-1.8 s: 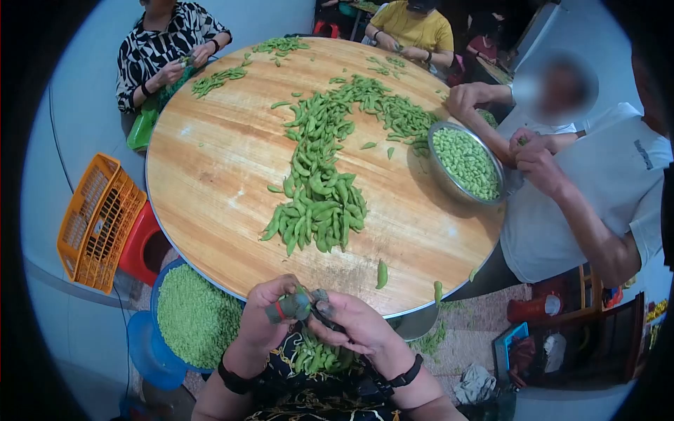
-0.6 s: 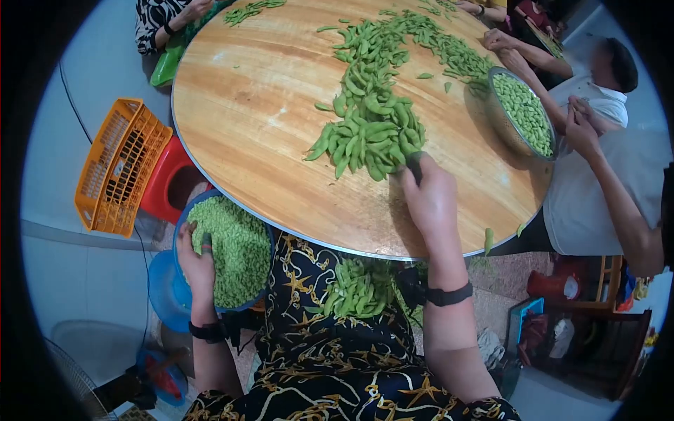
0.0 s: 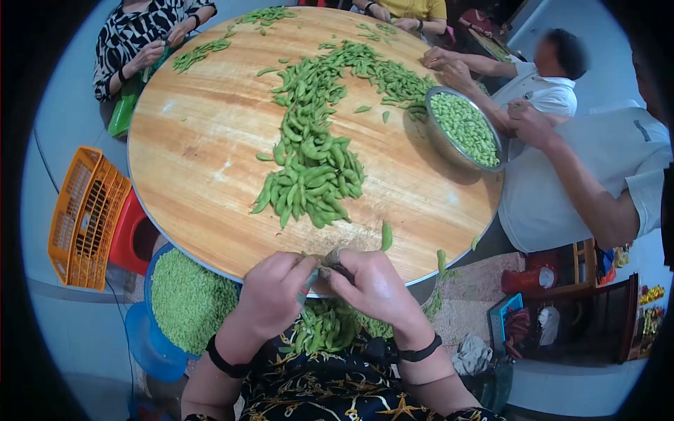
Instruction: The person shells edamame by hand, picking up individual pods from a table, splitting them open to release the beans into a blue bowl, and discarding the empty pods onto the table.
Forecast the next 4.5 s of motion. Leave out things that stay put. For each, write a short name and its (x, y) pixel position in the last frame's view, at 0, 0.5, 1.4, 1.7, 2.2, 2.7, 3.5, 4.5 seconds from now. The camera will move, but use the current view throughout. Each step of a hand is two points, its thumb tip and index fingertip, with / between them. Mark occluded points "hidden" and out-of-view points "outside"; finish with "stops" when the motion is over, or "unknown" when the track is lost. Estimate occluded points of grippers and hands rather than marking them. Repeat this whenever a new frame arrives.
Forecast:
small dark-handled knife: (339, 270) (329, 288) (331, 294) (331, 301) (338, 295) (335, 258) (345, 244) (327, 300)
green edamame pod: (313, 260) (295, 252) (302, 263) (310, 277) (310, 270) (321, 268) hidden hidden
green edamame pod: hidden hidden hidden hidden hidden hidden (323, 236) (306, 280)
left hand: (303, 281)/(312, 260) (295, 256)/(284, 250) (301, 267)/(299, 259) (307, 277)/(307, 271) (312, 286)/(310, 269) (308, 289)/(312, 271) (320, 250)/(324, 227) (311, 276)/(294, 273)
right hand: (332, 275)/(340, 275) (321, 269)/(318, 291) (330, 276)/(319, 296) (327, 282)/(319, 298) (326, 276)/(324, 288) (325, 269)/(318, 256) (332, 249)/(342, 241) (317, 284)/(311, 297)

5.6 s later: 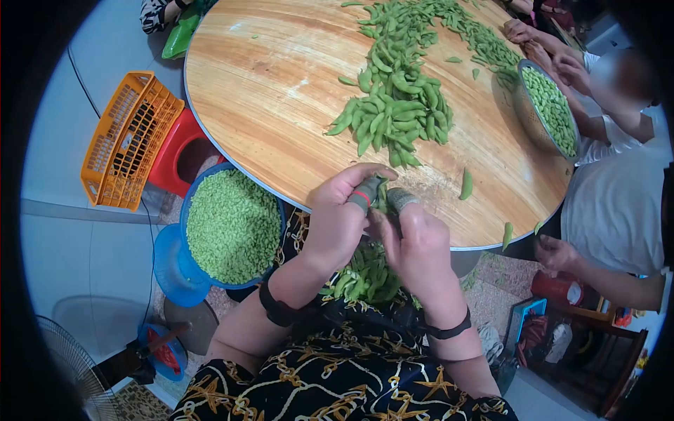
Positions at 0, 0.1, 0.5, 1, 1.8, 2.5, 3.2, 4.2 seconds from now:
small dark-handled knife: (393, 216) (395, 215) (408, 226) (416, 237) (414, 208) (424, 179) (431, 157) (412, 241)
green edamame pod: (381, 196) (380, 192) (388, 202) (397, 222) (386, 214) (382, 216) hidden hidden
green edamame pod: hidden hidden hidden hidden hidden (414, 160) (408, 160) (389, 204)
left hand: (375, 183)/(388, 175) (371, 182)/(384, 174) (374, 190)/(378, 169) (390, 224)/(399, 208) (384, 200)/(388, 190) (389, 221)/(395, 200) (359, 176)/(364, 171) (385, 198)/(399, 196)
right hand: (381, 217)/(392, 203) (381, 218)/(392, 204) (381, 221)/(402, 205) (411, 208)/(393, 207) (392, 202)/(397, 198) (402, 196)/(393, 208) (419, 157)/(429, 150) (411, 213)/(397, 228)

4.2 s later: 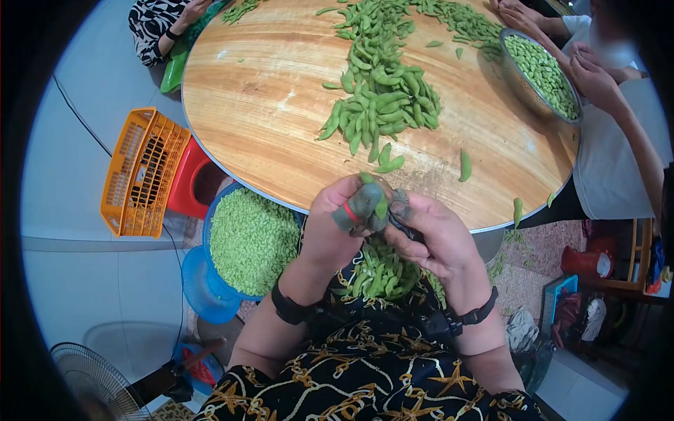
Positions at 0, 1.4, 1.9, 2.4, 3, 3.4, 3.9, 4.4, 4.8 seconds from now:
small dark-handled knife: (405, 228) (416, 233) (417, 203) (418, 195) (419, 186) (419, 180) (401, 214) (405, 243) (412, 224)
green edamame pod: (375, 195) (381, 193) (382, 199) (389, 196) (395, 229) hidden hidden hidden hidden
green edamame pod: (392, 165) (392, 165) (392, 165) (392, 165) (392, 165) (392, 165) (370, 208) (369, 206) (374, 215)
left hand: (369, 190)/(385, 186) (387, 215)/(385, 191) (385, 211)/(381, 173) (378, 206)/(373, 180) (383, 236)/(386, 220) (234, 213)/(230, 203) (325, 235)/(329, 206) (372, 208)/(373, 202) (398, 227)/(388, 213)
right hand: (401, 201)/(388, 218) (404, 210)/(393, 214) (393, 206)/(394, 197) (404, 198)/(398, 195) (407, 209)/(398, 212) (401, 183)/(401, 174) (378, 216)/(376, 208) (400, 216)/(382, 228) (393, 224)/(382, 226)

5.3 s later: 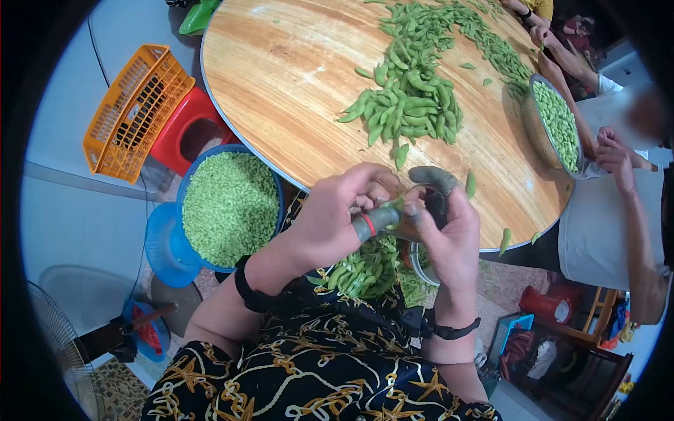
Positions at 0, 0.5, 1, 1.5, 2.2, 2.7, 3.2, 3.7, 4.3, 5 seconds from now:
small dark-handled knife: (435, 207) (435, 209) (428, 191) (434, 172) (415, 235) hidden hidden hidden (412, 224) hidden
green edamame pod: (395, 204) (395, 194) (397, 221) hidden hidden hidden hidden hidden hidden hidden
green edamame pod: (402, 156) (402, 156) (402, 156) (405, 159) (398, 185) (384, 187) hidden hidden hidden hidden
green edamame pod: (395, 149) (395, 149) (395, 149) (395, 149) (395, 149) (395, 149) (401, 156) (397, 179) (392, 195) (383, 202)
left hand: (390, 213)/(391, 185) (385, 220)/(390, 226) (361, 191)/(366, 186) (370, 171)/(376, 155) (405, 203)/(399, 203) (392, 204)/(389, 194) (384, 223)/(395, 206) (393, 191)/(389, 180) (388, 181)/(389, 178) (385, 198)/(379, 185)
right hand: (409, 203)/(416, 181) (411, 191)/(418, 181) (414, 208)/(413, 190) (416, 162)/(415, 161) (417, 209)/(403, 221) (407, 203)/(396, 210) (406, 165)/(417, 171) (420, 179)/(411, 190) (408, 196)/(395, 207) (394, 202)/(385, 202)

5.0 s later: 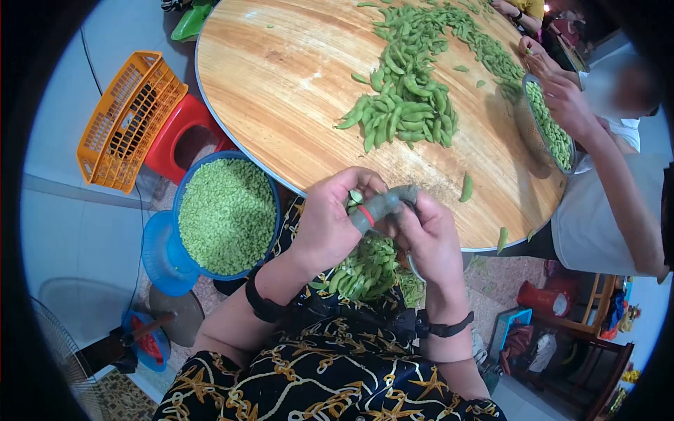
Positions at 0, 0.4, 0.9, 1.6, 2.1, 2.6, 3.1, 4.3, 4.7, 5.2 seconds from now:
small dark-handled knife: hidden hidden (382, 192) (422, 185) (421, 231) hidden hidden (437, 181) (428, 231) (416, 233)
green edamame pod: (385, 207) (376, 181) (369, 187) hidden hidden hidden hidden hidden hidden hidden
green edamame pod: hidden hidden hidden (403, 168) (392, 189) (385, 190) (393, 168) hidden hidden hidden
green edamame pod: hidden hidden hidden hidden hidden hidden hidden (414, 178) (406, 196) (390, 201)
left hand: (387, 203)/(381, 191) (355, 178)/(349, 169) (351, 180)/(356, 167) (378, 165)/(386, 151) (389, 179)/(387, 173) (400, 206)/(400, 197) (392, 183)/(393, 153) (403, 198)/(417, 171) (399, 187)/(399, 187) (402, 201)/(404, 195)
right hand: (396, 207)/(387, 207) (380, 190)/(372, 192) (367, 184)/(370, 176) (409, 180)/(405, 187) (424, 201)/(404, 213) (402, 209)/(389, 218) (409, 182)/(400, 189) (423, 174)/(418, 179) (429, 204)/(409, 218) (412, 206)/(399, 218)

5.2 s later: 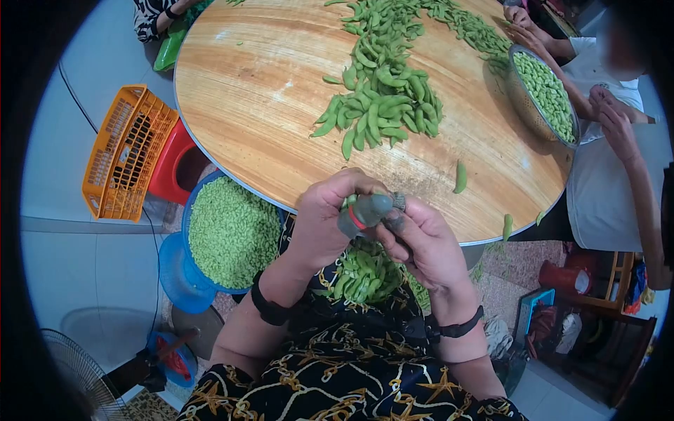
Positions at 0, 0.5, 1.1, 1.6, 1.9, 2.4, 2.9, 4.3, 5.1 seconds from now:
small dark-handled knife: (398, 238) (405, 213) (396, 194) hidden hidden hidden (403, 235) (426, 172) (419, 229)
green edamame pod: (366, 206) (370, 191) (368, 208) hidden hidden hidden hidden hidden hidden
green edamame pod: hidden hidden (346, 146) (346, 146) (343, 160) (367, 194) (368, 193) hidden hidden
left hand: (379, 205)/(381, 198) (380, 206)/(377, 194) (358, 222)/(358, 177) (196, 194)/(195, 189) (226, 218)/(220, 200) (358, 210)/(365, 200) (376, 205)/(366, 200) (312, 185)/(313, 169) (383, 197)/(390, 180)
right hand: (390, 209)/(378, 224) (389, 209)/(383, 214) (374, 200)/(373, 183) (357, 160)/(349, 146) (357, 161)/(359, 153) (380, 204)/(363, 201) (399, 214)/(384, 227) (392, 182)/(388, 165) (413, 202)/(396, 211)

